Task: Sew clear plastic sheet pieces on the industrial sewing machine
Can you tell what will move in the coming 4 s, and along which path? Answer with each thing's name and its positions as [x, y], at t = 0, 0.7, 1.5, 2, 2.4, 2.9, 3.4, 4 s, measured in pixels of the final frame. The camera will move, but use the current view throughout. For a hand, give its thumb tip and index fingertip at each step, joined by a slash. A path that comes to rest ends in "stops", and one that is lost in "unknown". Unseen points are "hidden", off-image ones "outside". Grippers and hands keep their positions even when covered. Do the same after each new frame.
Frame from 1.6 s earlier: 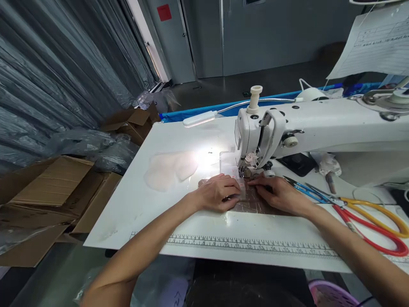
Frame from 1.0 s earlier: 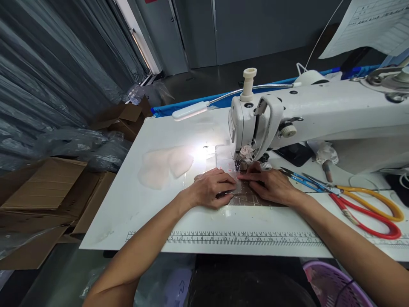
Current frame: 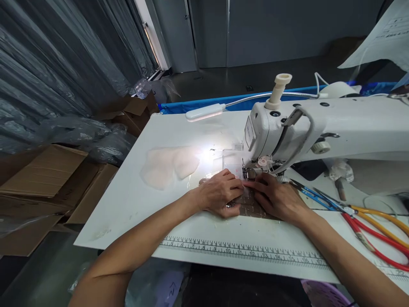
clear plastic sheet piece: [238, 182] [237, 176] [234, 165] [233, 163] [232, 163] [231, 158] [230, 157] [225, 138]
left hand: [239, 205]/[241, 198] [240, 200]/[245, 185] [241, 196]/[242, 179] [242, 196]/[242, 176] [243, 195]/[242, 176] [243, 193]/[243, 161] [243, 192]/[243, 162] [227, 129]/[221, 139]
right hand: [256, 195]/[245, 183] [257, 197]/[246, 184] [266, 185]/[260, 185] [268, 182]/[263, 185] [266, 185]/[263, 181] [270, 187]/[267, 186] [270, 187]/[264, 181] [266, 186]/[261, 181]

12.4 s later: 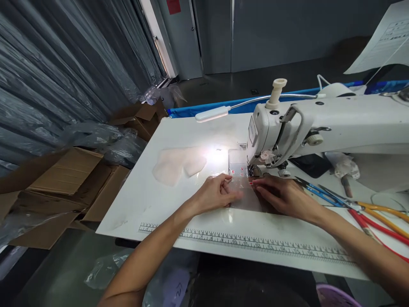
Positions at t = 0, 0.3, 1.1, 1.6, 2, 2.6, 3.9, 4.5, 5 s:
clear plastic sheet piece: [242, 191] [236, 189] [239, 190] [241, 191] [241, 193] [241, 191] [243, 188] [244, 185] [242, 182]
left hand: [242, 194]/[236, 181] [235, 186]/[230, 175] [237, 190]/[232, 178] [237, 192]/[232, 178] [236, 191]/[232, 177] [238, 181]/[235, 178] [250, 185]/[250, 172] [252, 187]/[249, 175] [247, 195]/[249, 189]
right hand: [258, 191]/[251, 186] [261, 196]/[248, 187] [264, 195]/[251, 187] [266, 197]/[251, 189] [271, 205]/[254, 199] [270, 205]/[254, 200] [262, 196]/[250, 187] stops

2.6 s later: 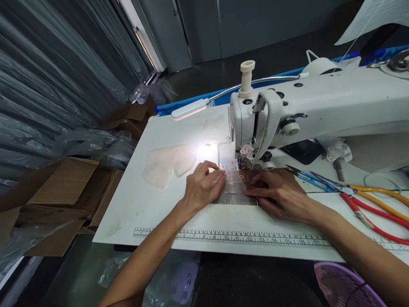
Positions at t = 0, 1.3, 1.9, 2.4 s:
clear plastic sheet piece: [234, 185] [236, 182] [237, 178] [235, 176]
left hand: [226, 177]/[223, 174] [239, 179]/[239, 166] [241, 182]/[239, 169] [237, 190]/[239, 184]
right hand: [259, 198]/[243, 195] [252, 190]/[240, 181] stops

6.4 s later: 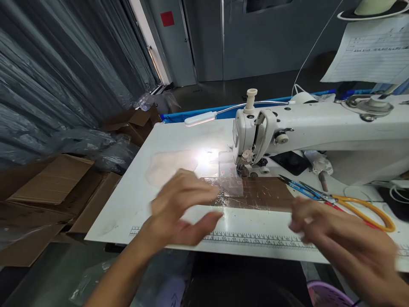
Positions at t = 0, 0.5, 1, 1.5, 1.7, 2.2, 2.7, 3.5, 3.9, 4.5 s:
clear plastic sheet piece: [231, 184] [231, 183] [233, 186] [233, 186] [233, 184] [233, 182] [233, 178] [230, 169] [230, 167] [229, 156]
left hand: [218, 214]/[222, 200] [235, 192]/[236, 194] [235, 190]/[235, 193] [235, 198]/[237, 195] [232, 199]/[236, 197] [232, 197]/[238, 189] [233, 194]/[238, 182] [236, 190]/[235, 177] [236, 186]/[236, 175] [230, 144]/[224, 150]
right hand: [309, 234]/[307, 246] [251, 178]/[247, 179] [249, 187]/[239, 180] [247, 192]/[238, 183] [247, 191]/[239, 183] [246, 187]/[239, 179] [248, 188]/[239, 181] [258, 176]/[253, 178] [257, 179]/[253, 177] [254, 186]/[249, 175]

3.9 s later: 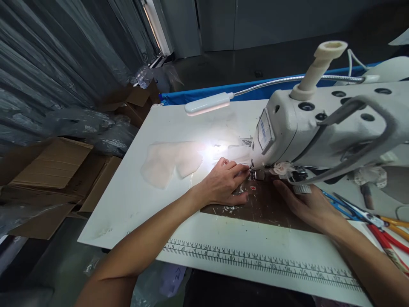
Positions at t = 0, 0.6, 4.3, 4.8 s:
clear plastic sheet piece: [239, 162] [237, 149] hidden hidden
left hand: [249, 194]/[249, 178] [244, 138]/[234, 144] [153, 158]/[156, 156] [154, 157]/[157, 154]
right hand: [277, 188]/[271, 183] [269, 192]/[264, 177] unknown

